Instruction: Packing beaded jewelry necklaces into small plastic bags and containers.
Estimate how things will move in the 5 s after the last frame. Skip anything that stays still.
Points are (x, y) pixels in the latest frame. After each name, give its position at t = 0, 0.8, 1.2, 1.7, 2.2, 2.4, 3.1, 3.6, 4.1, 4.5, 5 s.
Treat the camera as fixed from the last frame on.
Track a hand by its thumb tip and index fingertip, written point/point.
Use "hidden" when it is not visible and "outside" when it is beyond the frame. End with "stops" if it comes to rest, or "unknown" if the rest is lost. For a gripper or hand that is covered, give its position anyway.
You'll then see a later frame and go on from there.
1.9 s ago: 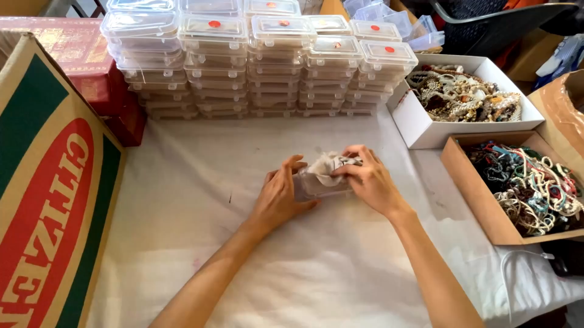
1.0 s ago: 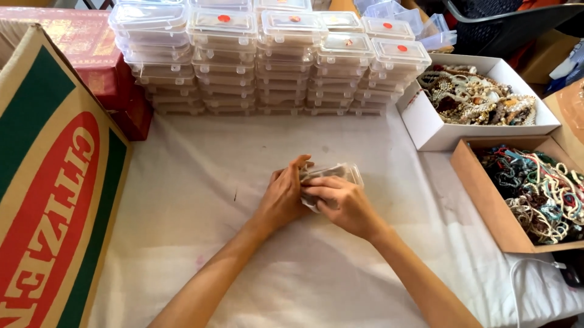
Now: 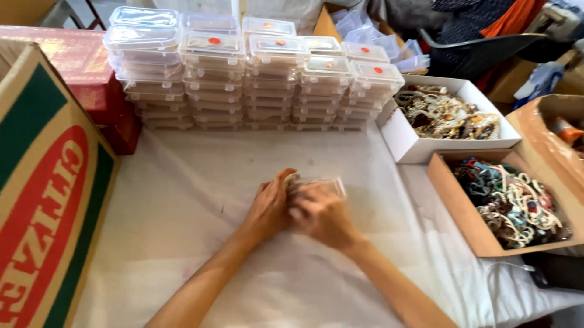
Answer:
clear plastic lidded container: (318, 191) (313, 194) (315, 196) (307, 198) (312, 197) (318, 194) (316, 193) (317, 194) (316, 192) (312, 197) (313, 198)
small off-white cloth rag: (296, 190) (298, 194) (297, 193) (309, 191) (311, 185) (298, 192) (295, 193) (298, 196) (300, 198) (331, 190) (322, 184)
right hand: (299, 209)/(299, 201) (303, 210)/(300, 201) (307, 211)/(299, 198) (319, 200)/(311, 192) (325, 192)/(318, 181) (304, 212)/(296, 201) (304, 210)/(298, 200) (305, 211)/(299, 202) (304, 209)/(300, 200) (328, 203)/(328, 196) (332, 190)/(323, 182)

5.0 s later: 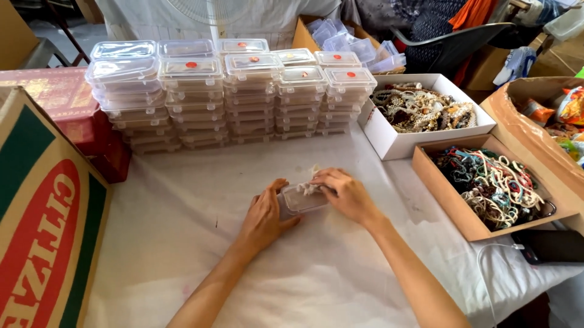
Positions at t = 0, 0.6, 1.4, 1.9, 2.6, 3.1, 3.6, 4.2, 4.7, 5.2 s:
clear plastic lidded container: (304, 199) (303, 198) (299, 198) (300, 198) (299, 199) (303, 195) (297, 198) (304, 197) (307, 196) (293, 186)
small off-white cloth rag: (312, 185) (321, 193) (299, 190) (314, 192) (301, 194) (317, 187) (296, 188) (303, 200) (345, 175) (349, 178)
left hand: (300, 219)/(283, 182) (300, 218)/(282, 182) (299, 217)/(283, 180) (298, 218)/(281, 182) (298, 217)/(282, 181) (298, 217)/(281, 181) (298, 216)/(282, 180) (297, 218)/(283, 181) (300, 217)/(284, 182) (291, 203)/(263, 170)
right hand: (322, 190)/(313, 183) (325, 204)/(318, 195) (307, 200)/(299, 192) (317, 203)/(317, 197) (306, 204)/(303, 199) (320, 196)/(319, 190) (312, 194)/(299, 184) (314, 211)/(303, 202) (342, 177)/(339, 169) (302, 204)/(296, 184)

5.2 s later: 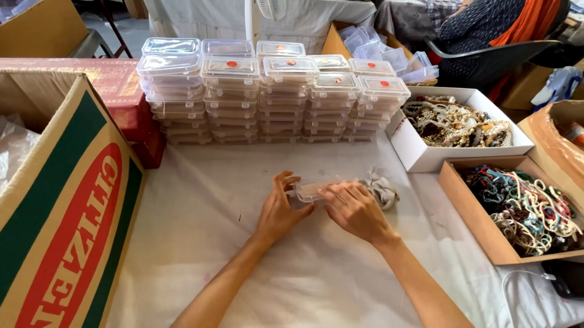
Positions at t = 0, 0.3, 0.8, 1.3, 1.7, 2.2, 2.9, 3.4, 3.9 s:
clear plastic lidded container: (318, 191) (320, 187) (362, 67) (329, 51) (327, 56) (324, 52) stops
left hand: (314, 207)/(290, 172) (315, 206)/(286, 168) (315, 215)/(305, 183) (316, 218)/(306, 188) stops
right hand: (326, 210)/(322, 189) (327, 204)/(321, 186) (367, 87)/(369, 67) (331, 66)/(328, 50) (340, 65)/(331, 57) (374, 132)/(372, 123) (476, 180)/(476, 163) (467, 180)/(467, 173) (536, 134)/(549, 138)

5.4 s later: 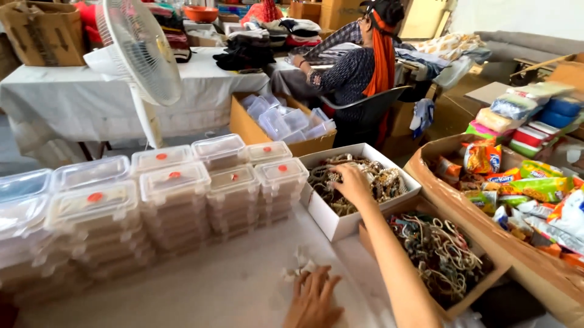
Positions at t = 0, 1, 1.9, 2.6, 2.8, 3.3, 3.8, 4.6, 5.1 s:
purple chip-bead necklace: (334, 177) (352, 168) (344, 172) (350, 165) (355, 167) (356, 173) (312, 262) (251, 309) (266, 302)
left hand: (340, 311)/(336, 277) (337, 304)/(334, 275) (339, 306)/(335, 276) (339, 305)/(336, 275) (338, 305)/(336, 275) (334, 296)/(331, 272) (263, 240)/(267, 217) (229, 267)/(238, 255) (258, 287)/(249, 253)
right hand: (329, 184)/(331, 169) (359, 169)/(356, 158) (344, 169)/(338, 167) (370, 148)/(372, 146) (375, 149)/(377, 147) (368, 150)/(369, 152) (319, 174)/(315, 165) (301, 234)/(297, 223) (264, 248)/(262, 240)

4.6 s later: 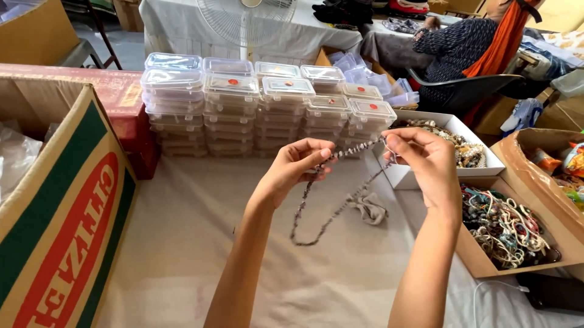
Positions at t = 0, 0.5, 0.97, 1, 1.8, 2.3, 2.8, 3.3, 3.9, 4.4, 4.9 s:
purple chip-bead necklace: (333, 191) (344, 192) (332, 191) (332, 191) (329, 196) (341, 192) (324, 195) (280, 189) (273, 175) (239, 163) (269, 174)
left hand: (326, 151)/(331, 149) (344, 176)/(340, 150) (324, 142)/(335, 144) (321, 139)/(333, 143) (307, 140)/(312, 137) (292, 167)/(291, 160) (332, 160)/(331, 159) (261, 114)/(261, 102) (210, 105)/(203, 92) (154, 107)/(149, 99) (216, 128)/(214, 121)
right hand: (392, 140)/(388, 134) (355, 148)/(353, 143) (347, 152)/(346, 144) (347, 152)/(346, 144) (341, 155)/(344, 144) (357, 143)/(360, 138) (326, 143)/(328, 129) (293, 192)/(285, 183) (296, 212)/(285, 201) (307, 206)/(294, 197) (331, 185)/(322, 180)

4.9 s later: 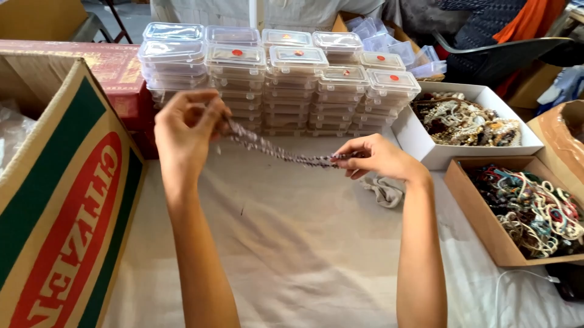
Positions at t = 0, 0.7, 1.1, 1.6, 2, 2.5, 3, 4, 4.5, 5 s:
purple chip-bead necklace: (276, 152) (299, 205) (299, 205) (297, 205) (303, 204) (312, 204) (316, 192) (315, 192) (316, 193) (320, 193)
left hand: (218, 103)/(216, 95) (245, 162)/(239, 158) (257, 154)/(246, 157) (263, 153)/(249, 148) (267, 162)/(262, 154) (309, 201)/(309, 192) (316, 156)/(303, 137) (326, 155)/(318, 147) (330, 157)/(328, 151) (325, 152)/(321, 147)
right hand: (343, 164)/(334, 159) (330, 190)/(326, 185) (324, 189)/(318, 184) (320, 198)/(324, 189) (325, 180)/(328, 177) (334, 167)/(340, 165) (336, 168)/(335, 161) (335, 160)/(327, 158) (334, 156)/(327, 158) (333, 151)/(327, 150)

